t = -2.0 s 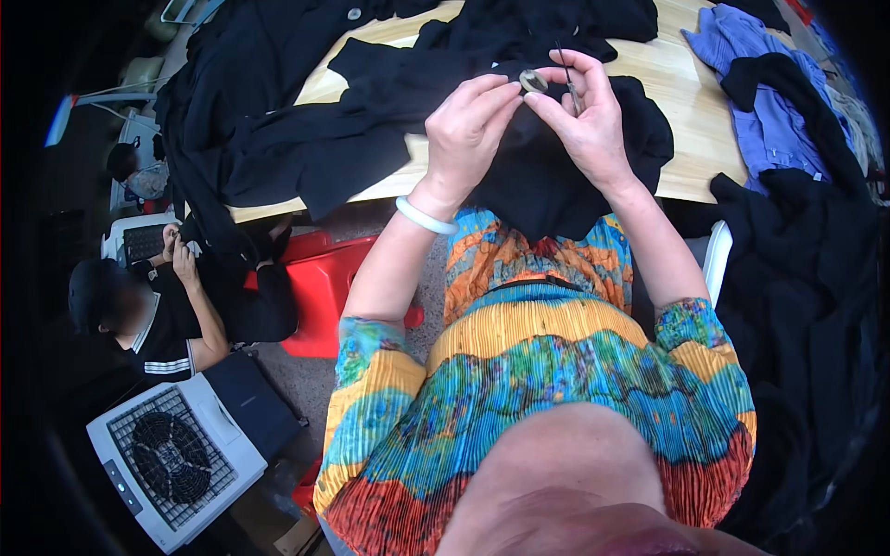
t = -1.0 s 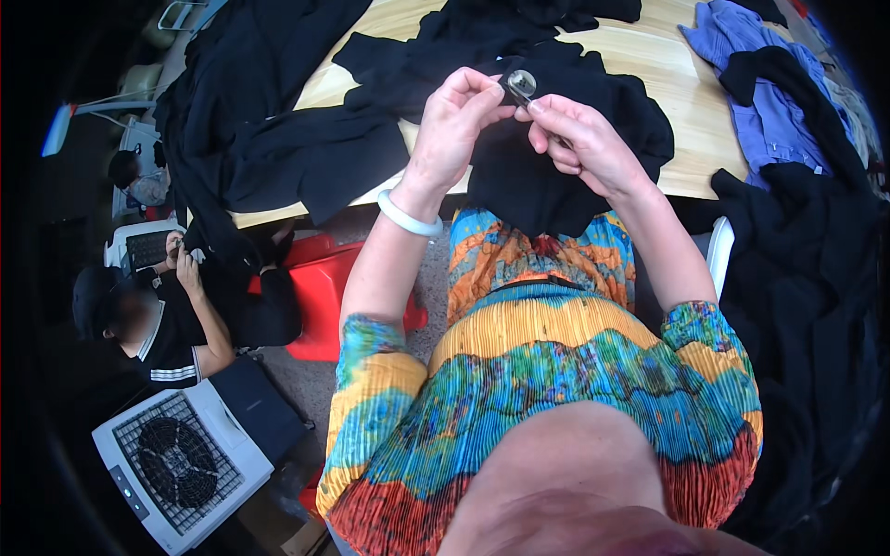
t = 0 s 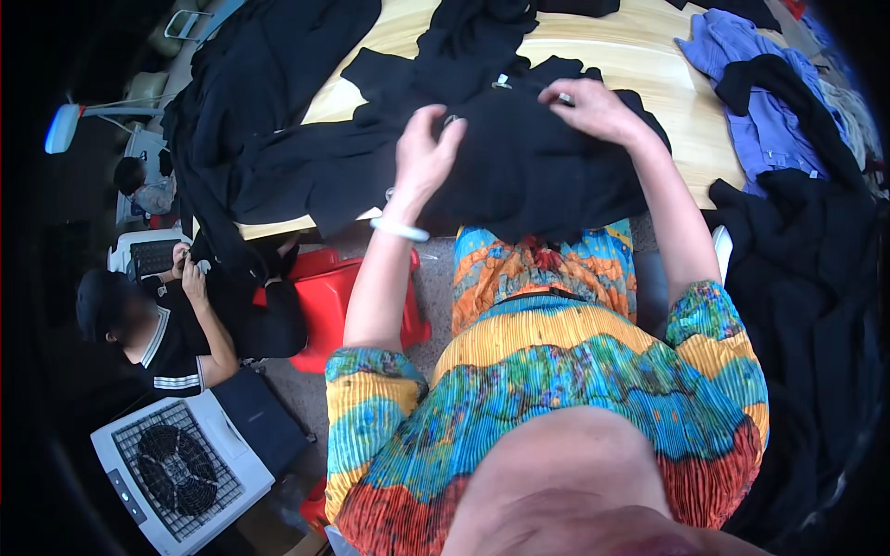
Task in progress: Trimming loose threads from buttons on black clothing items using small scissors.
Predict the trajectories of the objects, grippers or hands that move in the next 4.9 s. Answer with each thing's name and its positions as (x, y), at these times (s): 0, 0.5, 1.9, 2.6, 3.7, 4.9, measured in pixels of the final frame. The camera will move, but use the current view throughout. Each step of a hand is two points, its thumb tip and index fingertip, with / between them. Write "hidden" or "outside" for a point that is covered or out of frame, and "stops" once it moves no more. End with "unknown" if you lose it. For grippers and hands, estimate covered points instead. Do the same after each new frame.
small thread snips: (563, 99) (568, 99) hidden (683, 30) (500, 78) (573, 49)
black buttoned cardigan: (515, 153) (529, 157) (569, 22) outside (649, 22) (649, 22)
black buttoned cardigan: (271, 69) (271, 69) (271, 69) (271, 69) (252, 73) (392, 107)
left hand: (460, 125)/(443, 111) (426, 185)/(430, 171) (474, 54)/(478, 50) outside (293, 43)/(292, 47) (269, 169)/(275, 167)
right hand: (554, 109)/(548, 98) (565, 122)/(556, 91) outside (665, 21)/(671, 16) (495, 82)/(497, 78) (539, 43)/(531, 49)

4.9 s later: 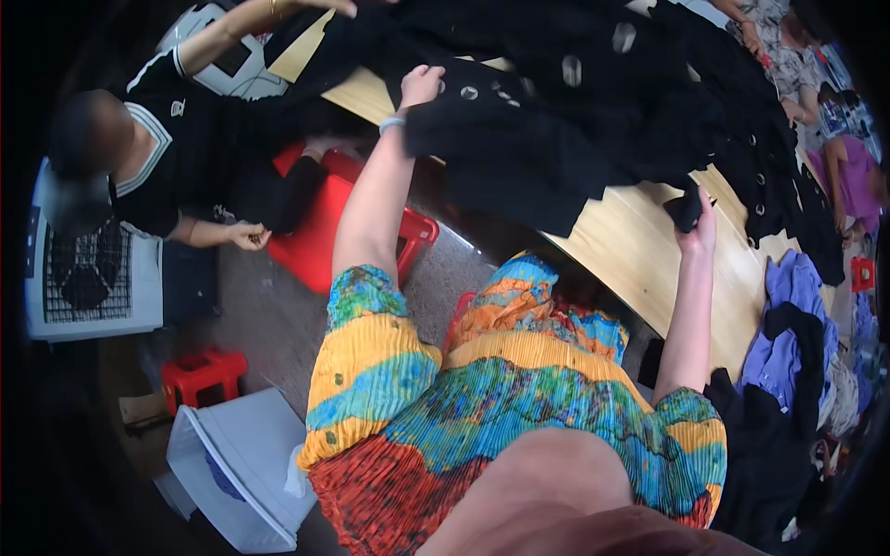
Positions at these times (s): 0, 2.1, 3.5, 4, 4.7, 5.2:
small thread snips: (706, 203) hidden (733, 265) (731, 258) (715, 250) (699, 265)
black buttoned cardigan: (542, 118) (659, 87) (693, 229) (687, 232) (671, 222) (696, 223)
right hand: (689, 178)/(681, 177) (790, 237)/(790, 256) (711, 270)/(704, 259) (714, 250)/(711, 261) (700, 243)/(696, 261) (707, 270)/(682, 260)

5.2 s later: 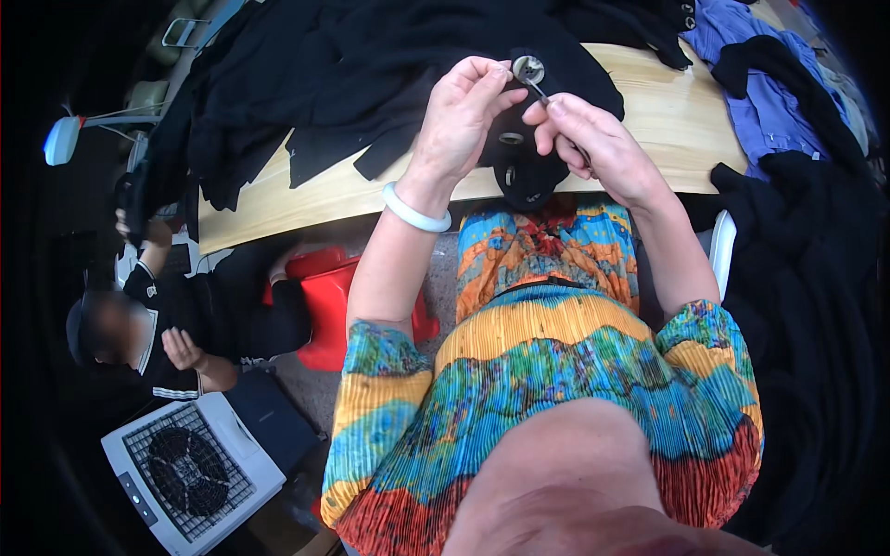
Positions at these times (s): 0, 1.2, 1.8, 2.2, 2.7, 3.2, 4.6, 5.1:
small thread snips: (551, 106) (600, 37) (576, 91) (569, 100) (577, 102) (556, 100) (559, 117) (549, 113)
black buttoned cardigan: (501, 76) (507, 87) (499, 96) (505, 99) (504, 100) (504, 105) (500, 120) (490, 124)
left hand: (501, 66)/(510, 71) (496, 92)/(493, 84) (489, 105)/(492, 75) (506, 111)/(501, 84) (486, 102)/(482, 98) (488, 106)/(489, 104) (463, 118)/(472, 99) (466, 116)/(484, 93)
right hand: (559, 103)/(533, 117) (562, 45)/(569, 30) (536, 111)/(540, 66) (543, 108)/(545, 85) (544, 111)/(544, 84) (528, 121)/(528, 98) (538, 123)/(536, 107) (522, 133)/(512, 96)

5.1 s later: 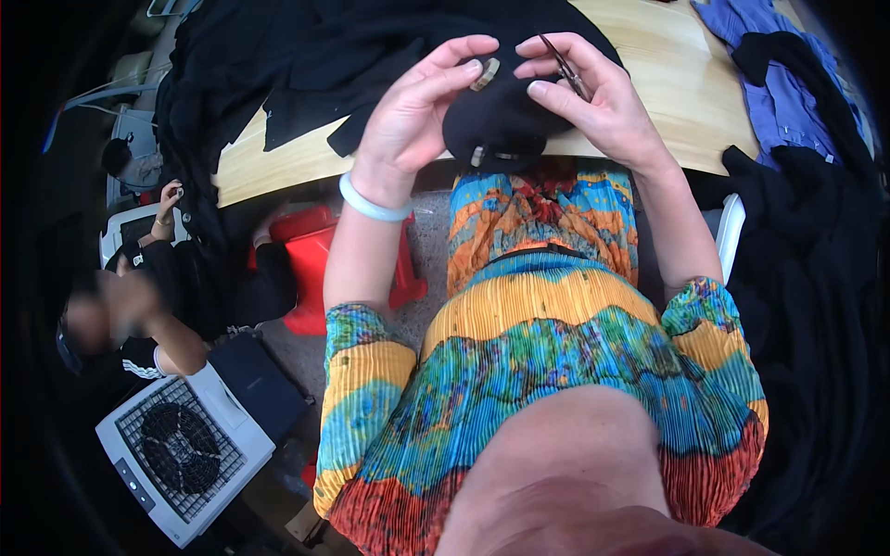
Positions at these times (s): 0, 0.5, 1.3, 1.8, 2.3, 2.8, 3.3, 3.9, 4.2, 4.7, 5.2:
small thread snips: (566, 69) (552, 55) (536, 87) (542, 75) (540, 77) (569, 53) (521, 87) (581, 53) (573, 17) (588, 1) outside
black buttoned cardigan: (498, 76) (493, 65) (478, 66) (477, 69) (478, 71) (483, 68) (478, 63) (477, 71) (479, 63) (480, 36) (478, 69)
left hand: (470, 66)/(492, 43) (430, 58)/(437, 60) (490, 82)/(490, 83) (481, 84)/(489, 87) (487, 92)/(488, 95) (444, 77)/(451, 83) (473, 77)/(481, 82) (443, 57)/(450, 72) (414, 48)/(426, 51) (509, 74)/(503, 58) (443, 94)/(463, 77)
right hand: (535, 88)/(524, 47) (519, 78)/(521, 58) (511, 97)/(510, 77) (515, 97)/(514, 77) (512, 100)/(512, 80) (539, 63)/(543, 49) (530, 92)/(515, 101) (545, 52)/(545, 27) (541, 33)/(545, 11) (553, 19)/outside outside

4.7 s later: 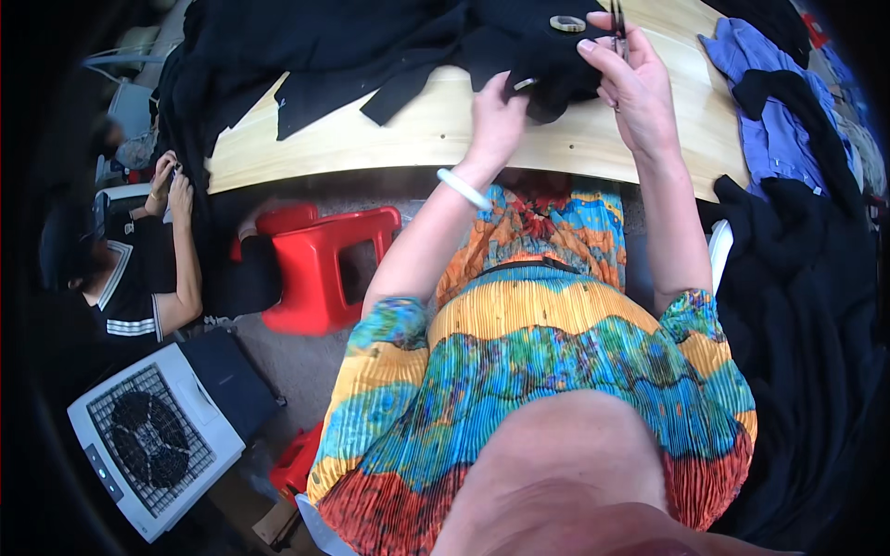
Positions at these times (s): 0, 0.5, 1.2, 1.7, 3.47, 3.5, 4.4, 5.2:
small thread snips: (619, 31) (669, 27) (573, 64) (568, 73) (540, 108) (540, 107) (560, 109) (527, 91)
black buttoned cardigan: (508, 49) (510, 79) (515, 90) (517, 77) stops
left hand: (526, 88)/(522, 72) (471, 99)/(490, 85) (498, 75)/(508, 72) (525, 99)/(519, 79) (512, 87)/(516, 89) (514, 88)/(516, 90) (508, 92)/(507, 73) (485, 73)/(492, 69)
right hand: (585, 43)/(590, 19) (647, 32)/(653, 3) (554, 89)/(540, 68) (552, 86)/(539, 73) (545, 109)/(530, 123) (543, 108)/(530, 122) (554, 116)/(562, 113) (527, 100)/(543, 92)

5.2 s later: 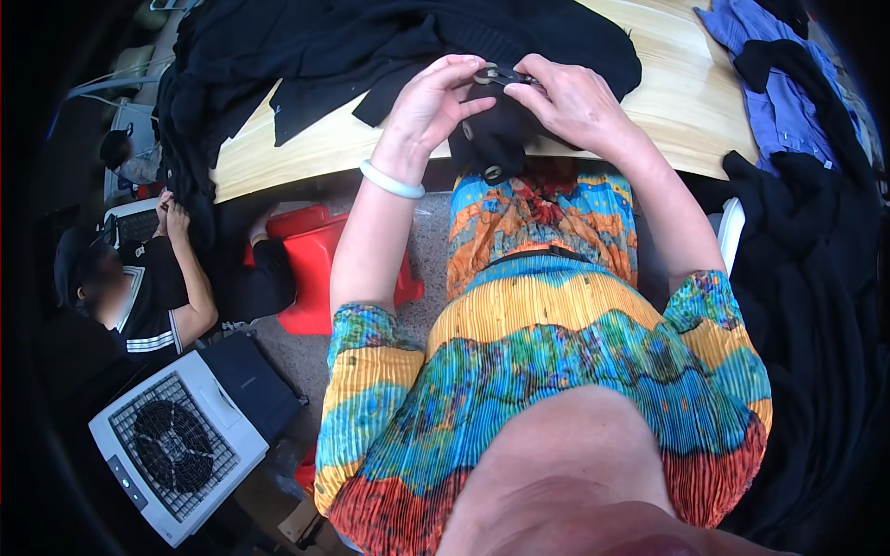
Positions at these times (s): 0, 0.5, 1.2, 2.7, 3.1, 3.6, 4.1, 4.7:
small thread snips: (515, 78) (535, 58) (672, 9) (568, 48) (568, 58) (567, 60) (570, 58) (573, 56)
black buttoned cardigan: (501, 69) (497, 72) (527, 62) (516, 65) (520, 62) (519, 65) stops
left hand: (470, 63)/(477, 58) (469, 53)/(479, 51) (535, 100)/(542, 83) (538, 91)/(518, 68) (527, 92)/(523, 76) (514, 85)/(521, 88) (513, 82)/(516, 79) (518, 88)/(518, 90)
right hand: (515, 87)/(531, 77) (524, 68)/(532, 44) (637, 11)/outside (554, 67)/(537, 51) (551, 78)/(540, 60) (561, 83)/(539, 66) (564, 77)/(541, 61) (561, 74)/(544, 58)

